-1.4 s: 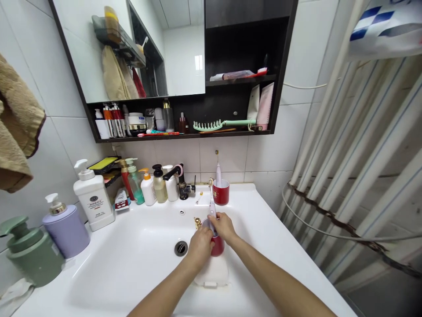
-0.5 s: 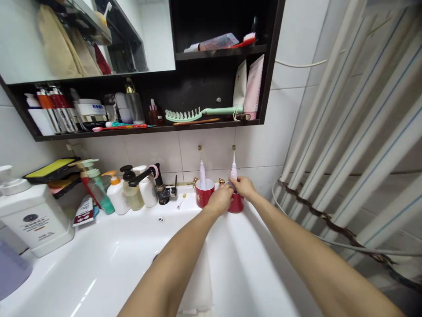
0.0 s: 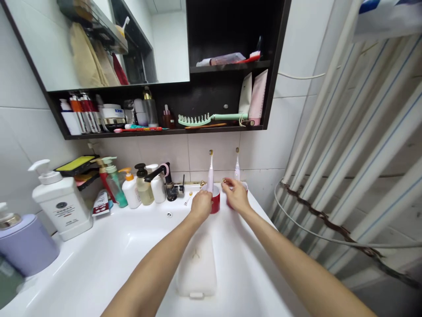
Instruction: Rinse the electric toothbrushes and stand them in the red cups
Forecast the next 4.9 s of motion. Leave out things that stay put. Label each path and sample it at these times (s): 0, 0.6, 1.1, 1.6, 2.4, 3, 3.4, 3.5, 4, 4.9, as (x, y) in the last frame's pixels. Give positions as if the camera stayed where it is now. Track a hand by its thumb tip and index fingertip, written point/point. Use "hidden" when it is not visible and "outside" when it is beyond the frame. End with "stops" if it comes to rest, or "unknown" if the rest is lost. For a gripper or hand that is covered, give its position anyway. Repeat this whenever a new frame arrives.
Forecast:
red cup with gold handle: (213, 201) (207, 258) (200, 245) stops
pink-blue electric toothbrush: (210, 180) (201, 222) (213, 271) (201, 269) (201, 268) (207, 263) (207, 254) (207, 252) (210, 257) (200, 276)
white brush head with yellow bristles: (212, 158) (201, 191) (194, 200) (177, 209) (173, 211) (184, 204) (186, 202) (186, 201) (188, 199) (173, 212)
left hand: (211, 202)/(212, 201) (202, 255)/(206, 259) (192, 221)/(197, 219) (184, 218)/(186, 220) (181, 220)/(182, 221) (186, 207)/(188, 209) (201, 200)/(201, 199) (201, 199)/(199, 198) (187, 207)/(188, 208) (183, 217)/(180, 221)
right hand: (224, 183)/(226, 179) (197, 220)/(197, 221) (205, 236)/(201, 247) (191, 255)/(191, 262) (191, 257)/(192, 265) (201, 249)/(199, 257) (202, 246)/(198, 250) (203, 247)/(198, 250) (204, 245)/(199, 251) (191, 259)/(192, 269)

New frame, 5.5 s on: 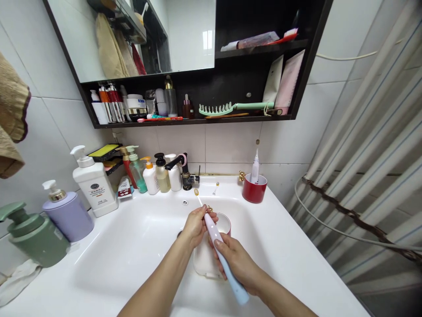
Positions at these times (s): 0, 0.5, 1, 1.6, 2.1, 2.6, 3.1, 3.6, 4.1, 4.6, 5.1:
red cup with gold handle: (255, 188) (255, 188) (255, 188) (255, 188) (255, 188) (255, 188) (253, 190) (251, 193) (263, 203) (222, 240) (214, 236)
red cup with gold handle: (222, 228) (222, 228) (222, 228) (224, 240) (232, 188) stops
pink-blue electric toothbrush with cartoon print: (255, 171) (255, 171) (255, 171) (255, 171) (255, 171) (255, 171) (255, 168) (256, 165) (263, 179) (216, 211) (199, 211)
pink-blue electric toothbrush: (223, 254) (223, 256) (225, 237) (222, 212) (234, 169) (232, 168) (228, 167) stops
white brush head with yellow bristles: (257, 147) (257, 147) (257, 147) (257, 147) (257, 147) (257, 147) (257, 147) (257, 147) (265, 151) (213, 180) (180, 175)
white brush head with yellow bristles: (198, 197) (200, 197) (218, 182) (221, 180) (235, 146) (232, 147) (227, 146) stops
left hand: (207, 205)/(211, 211) (209, 206)/(212, 212) (208, 202)/(211, 205) (219, 239)/(222, 236) (234, 187)/(235, 187) (230, 180)/(230, 169) (242, 166)/(239, 159) (218, 173)/(233, 196) (222, 194)/(223, 206) (219, 205)/(218, 198) (193, 194)/(189, 191)
right hand: (215, 239)/(213, 245) (217, 238)/(214, 246) (224, 216)/(218, 223) (219, 210)/(218, 216) (238, 182)/(241, 176) (238, 182)/(242, 171) (261, 172)/(259, 154) (251, 170)/(251, 186) (264, 200)/(266, 203) (223, 244)/(224, 247) (219, 243)/(217, 239)

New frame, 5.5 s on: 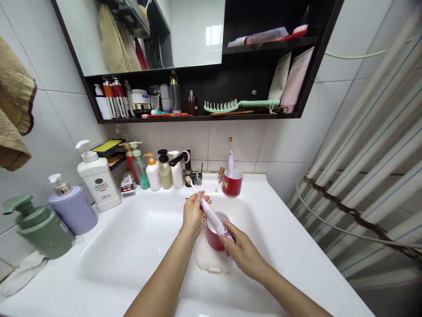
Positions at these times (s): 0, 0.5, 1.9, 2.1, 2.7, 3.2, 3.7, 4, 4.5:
pink-blue electric toothbrush with cartoon print: (214, 221) (217, 233) (225, 224) (225, 225) (229, 218) (217, 236) (219, 235) stops
white brush head with yellow bristles: (192, 185) (193, 190) hidden (210, 182) (202, 184) (192, 187) (196, 189) (197, 189) (200, 188)
right hand: (221, 235)/(216, 224) (218, 236)/(219, 246) (227, 230)/(224, 236) (226, 231)/(223, 237) (231, 227)/(225, 229) (219, 240)/(218, 250) (219, 238)/(218, 248) (220, 238)/(221, 247) (220, 236)/(219, 245)

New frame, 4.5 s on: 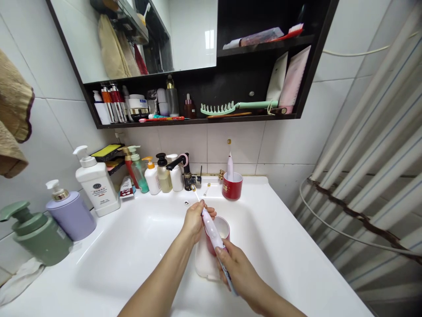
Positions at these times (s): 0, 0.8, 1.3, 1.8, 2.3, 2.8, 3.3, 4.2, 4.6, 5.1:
red cup with gold handle: (219, 234) (219, 234) (233, 245) (272, 206) (261, 191) stops
red cup with gold handle: (232, 187) (232, 187) (232, 187) (232, 187) (237, 186) (227, 233) (223, 243) (222, 230) stops
pink-blue electric toothbrush with cartoon print: (216, 240) (225, 203) (230, 213) (272, 181) (264, 170) (261, 173) stops
pink-blue electric toothbrush: (230, 168) (230, 168) (230, 168) (230, 168) (234, 167) (226, 206) (221, 210) (217, 247) (218, 251) (218, 257)
white brush head with yellow bristles: (196, 193) (232, 162) (230, 183) (273, 151) (264, 147) stops
white brush head with yellow bristles: (229, 146) (229, 146) (229, 146) (229, 146) (231, 145) (230, 177) (226, 168) (194, 197) (192, 199) (184, 200)
left hand: (204, 200)/(206, 206) (216, 226)/(217, 220) (227, 244)/(233, 244) (268, 203)/(273, 206) (242, 188)/(245, 185) (225, 231)/(228, 237) (216, 226)/(218, 222) (202, 207)/(203, 208) (200, 208)/(202, 208) (192, 207)/(194, 207)
right hand: (216, 244)/(216, 253) (220, 206)/(218, 208) (225, 216)/(227, 220) (267, 179)/(265, 182) (263, 170)/(264, 170) (222, 210)/(223, 205) (220, 204)/(218, 198) (211, 241)/(210, 245) (211, 244)/(209, 247) (214, 249)/(210, 254)

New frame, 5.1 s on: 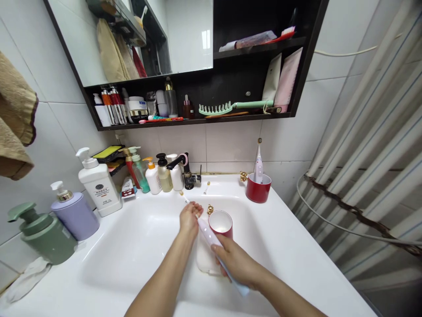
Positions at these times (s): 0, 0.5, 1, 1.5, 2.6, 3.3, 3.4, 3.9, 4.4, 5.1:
red cup with gold handle: (221, 227) (221, 227) (221, 227) (221, 227) (221, 227) (221, 227) (221, 227) (221, 227) (225, 237) (235, 186)
pink-blue electric toothbrush: (219, 251) (226, 234) (227, 230) (222, 244) (221, 242) (224, 249) (225, 251) (223, 227) (221, 209) (235, 167)
white brush head with yellow bristles: (185, 198) (211, 183) (209, 184) (196, 191) (198, 193) (202, 194) (202, 194) (220, 172) (219, 178) (235, 146)
left hand: (193, 205)/(195, 204) (218, 190)/(217, 191) (209, 191)/(207, 190) (202, 198)/(204, 201) (206, 201)/(209, 206) (210, 202)/(213, 209) (211, 202)/(213, 208) (208, 199)/(211, 200) (219, 235)/(223, 236) (237, 186)/(239, 185)
right hand: (214, 244)/(211, 248) (224, 232)/(218, 229) (226, 230)/(219, 225) (217, 240)/(214, 244) (216, 238)/(214, 240) (217, 235)/(215, 240) (219, 233)/(215, 242) (220, 214)/(218, 218) (218, 207)/(218, 213) (242, 182)/(244, 175)

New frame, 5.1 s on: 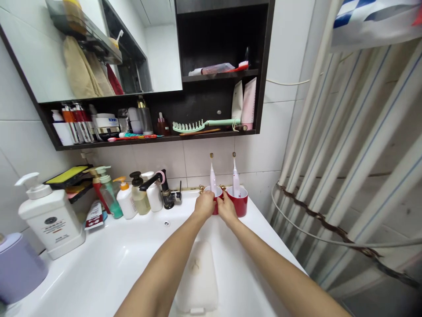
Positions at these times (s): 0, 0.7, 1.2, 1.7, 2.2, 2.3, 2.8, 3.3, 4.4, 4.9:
red cup with gold handle: (238, 202) (238, 202) (238, 206) (248, 221) (208, 247) stops
pink-blue electric toothbrush with cartoon print: (236, 183) (236, 183) (236, 183) (246, 199) (210, 228) (208, 229) (201, 248) (203, 268) (189, 277) (190, 280)
white brush head with yellow bristles: (234, 159) (234, 159) (234, 159) (238, 167) (194, 190) (186, 187) (163, 199) (174, 213) (167, 219) (168, 220)
left hand: (215, 203)/(216, 201) (201, 196)/(189, 172) (186, 192)/(202, 219) (218, 222)/(214, 225) (210, 217)/(209, 213) (204, 214)/(204, 209) (183, 222)/(188, 221) (186, 230)/(187, 226) (176, 231)/(177, 232) (174, 232)/(176, 232)
right hand: (219, 198)/(221, 190) (214, 194)/(221, 168) (219, 189)/(221, 201) (245, 222)/(244, 218) (210, 262)/(212, 253) (208, 262)/(209, 252) (209, 269)/(209, 254) (201, 273)/(201, 280) (188, 274)/(191, 288) (189, 275)/(190, 291)

